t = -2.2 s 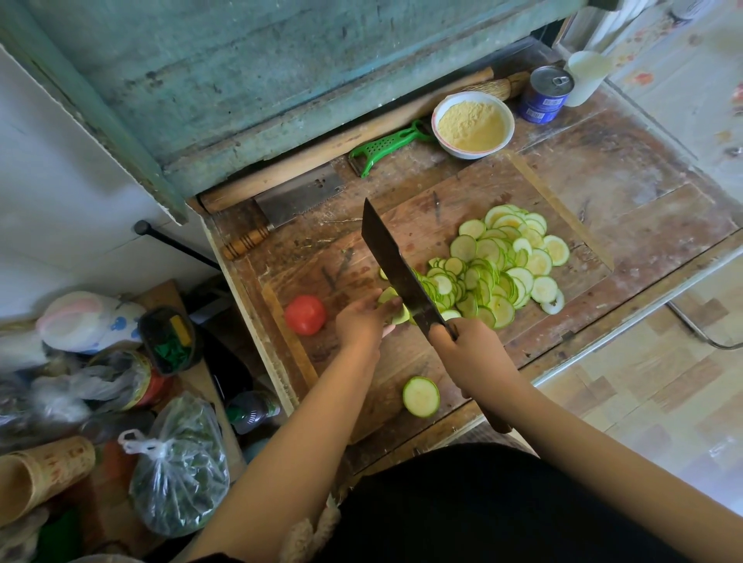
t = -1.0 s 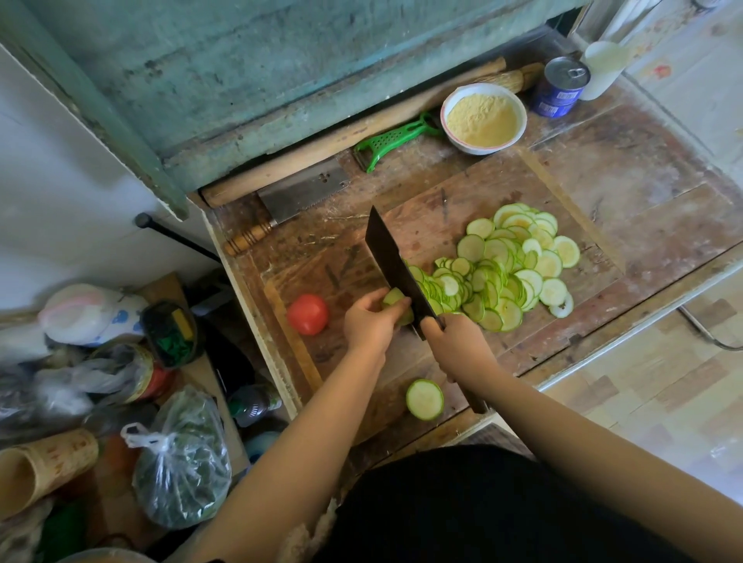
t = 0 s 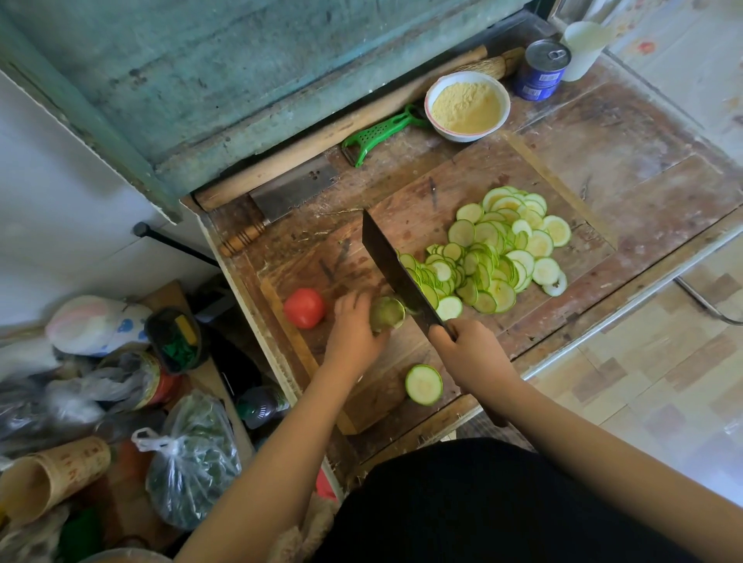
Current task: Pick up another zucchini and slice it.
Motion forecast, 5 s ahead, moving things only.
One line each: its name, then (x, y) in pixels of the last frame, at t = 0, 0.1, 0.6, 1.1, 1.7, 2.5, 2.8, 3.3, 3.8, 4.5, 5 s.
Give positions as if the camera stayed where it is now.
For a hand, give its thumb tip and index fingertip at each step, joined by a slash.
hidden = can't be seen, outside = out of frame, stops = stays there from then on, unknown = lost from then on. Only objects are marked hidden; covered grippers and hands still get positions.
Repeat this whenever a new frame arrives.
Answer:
dark-bladed cleaver: (407, 291) (407, 290) (411, 297) (398, 286) (419, 302) (416, 303) (409, 298) (414, 302) (414, 303) (396, 288) (406, 294)
left hand: (393, 325)/(372, 295) (395, 327)/(384, 300) (401, 328)/(399, 314) (400, 328)/(399, 312) (398, 323)/(395, 314) (390, 331)/(393, 316) (393, 330)/(395, 312) stops
right hand: (434, 330)/(453, 348) (433, 330)/(452, 348) (440, 332)/(461, 347) (424, 317)/(434, 330) (444, 335)/(444, 337) (440, 337)/(445, 346) (432, 329)/(441, 347) (441, 337)/(447, 350) (441, 339)/(442, 347) (419, 316)/(426, 331) (431, 324)/(437, 339)

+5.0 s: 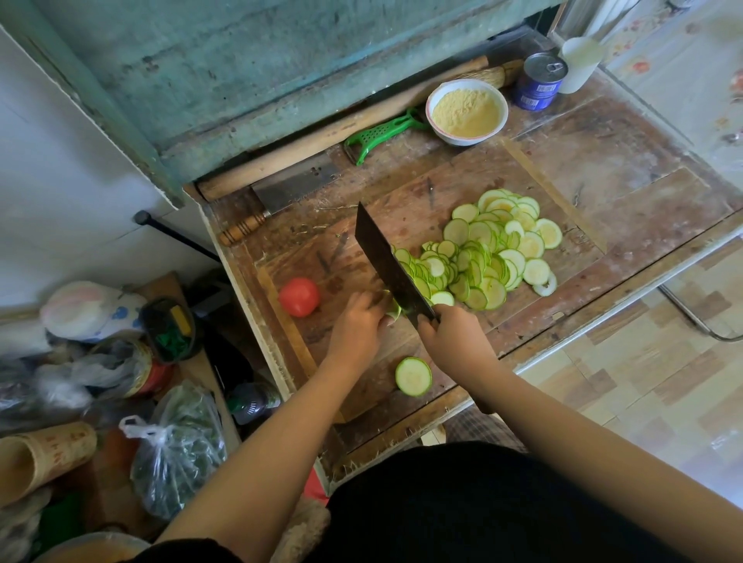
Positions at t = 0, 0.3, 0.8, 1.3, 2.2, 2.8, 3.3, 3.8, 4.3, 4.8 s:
dark-bladed cleaver: (399, 284) (392, 282) (387, 274) (395, 282) (395, 279) (382, 273) (392, 279) (383, 277) (389, 278) (392, 284)
left hand: (387, 323)/(389, 303) (386, 321)/(389, 299) (387, 322)/(385, 293) (386, 320)/(385, 291) (384, 320)/(378, 287) stops
right hand: (422, 314)/(427, 330) (416, 315)/(421, 329) (406, 302)/(409, 313) (418, 313)/(425, 332) (417, 311)/(422, 325) (401, 302)/(405, 317) (413, 310)/(419, 328) (406, 310)/(412, 327) (410, 310)/(415, 327) (415, 318)/(421, 334)

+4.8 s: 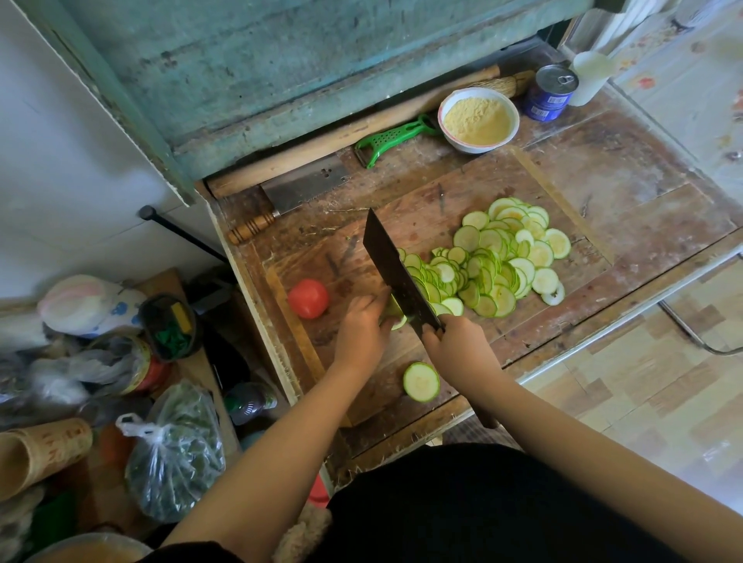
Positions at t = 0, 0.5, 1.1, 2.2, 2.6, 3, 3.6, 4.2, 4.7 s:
dark-bladed cleaver: (405, 289) (396, 282) (402, 286) (405, 290) (406, 289) (406, 291) (390, 280) (396, 288) (416, 297)
right hand: (427, 324)/(433, 340) (416, 313)/(417, 326) (423, 320)/(428, 336) (426, 320)/(432, 338) (426, 320)/(433, 336) (427, 321)/(432, 338) (409, 308)/(413, 325) (418, 320)/(422, 335) (436, 331)/(443, 348)

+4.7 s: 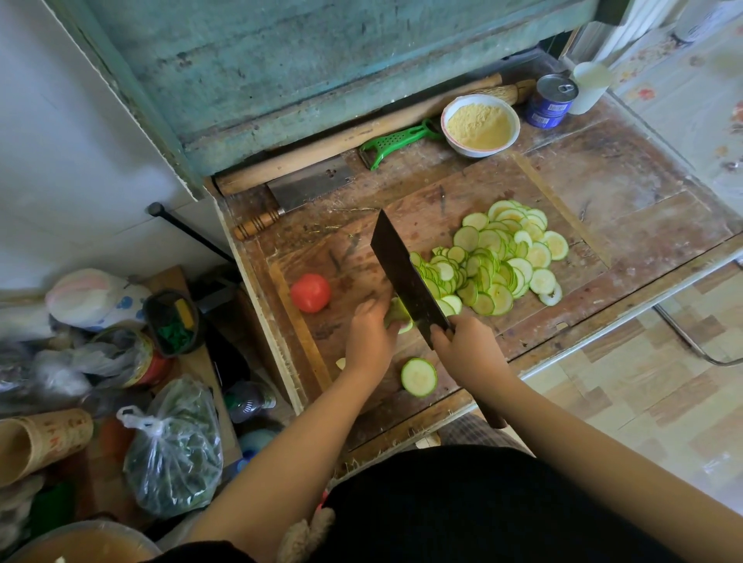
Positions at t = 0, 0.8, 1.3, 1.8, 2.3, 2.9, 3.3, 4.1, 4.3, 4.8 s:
dark-bladed cleaver: (414, 291) (398, 287) (408, 286) (409, 291) (393, 284) (411, 292) (404, 294) (403, 284) (403, 288) (393, 287)
left hand: (403, 322)/(392, 285) (399, 321)/(389, 287) (392, 313)/(385, 305) stops
right hand: (434, 325)/(440, 342) (420, 318)/(426, 334) (431, 319)/(438, 334) (431, 322)/(436, 340) (412, 312)/(418, 328) (429, 322)/(437, 342) (427, 324)/(435, 341) (424, 313)/(433, 332) (426, 319)/(435, 337) (415, 315)/(425, 334)

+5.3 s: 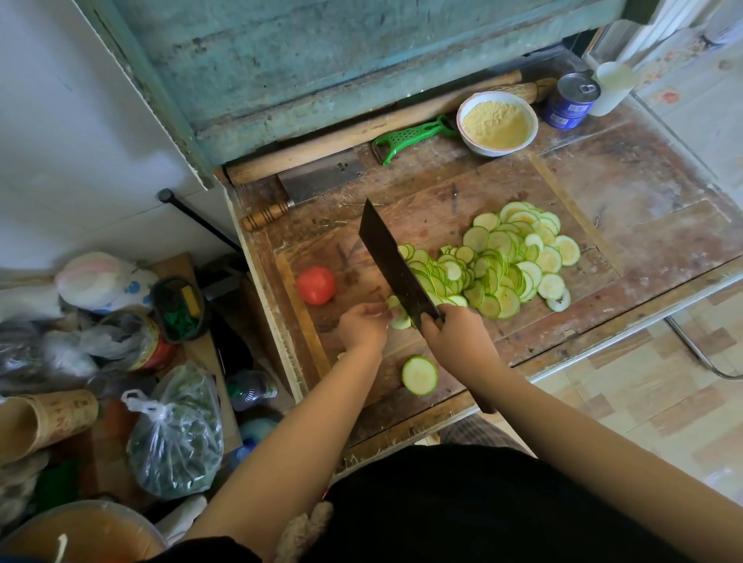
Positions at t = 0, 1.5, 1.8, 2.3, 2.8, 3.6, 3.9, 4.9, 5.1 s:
dark-bladed cleaver: (403, 281) (384, 277) (403, 280) (401, 283) (392, 281) (398, 281) (399, 279) (388, 278) (385, 277)
right hand: (425, 313)/(431, 330) (409, 308)/(415, 323) (424, 312)/(429, 330) (424, 314)/(429, 331) (416, 308)/(422, 325) (421, 311)/(426, 329) (421, 310)/(427, 329) (410, 309)/(416, 325) (405, 307)/(410, 321)

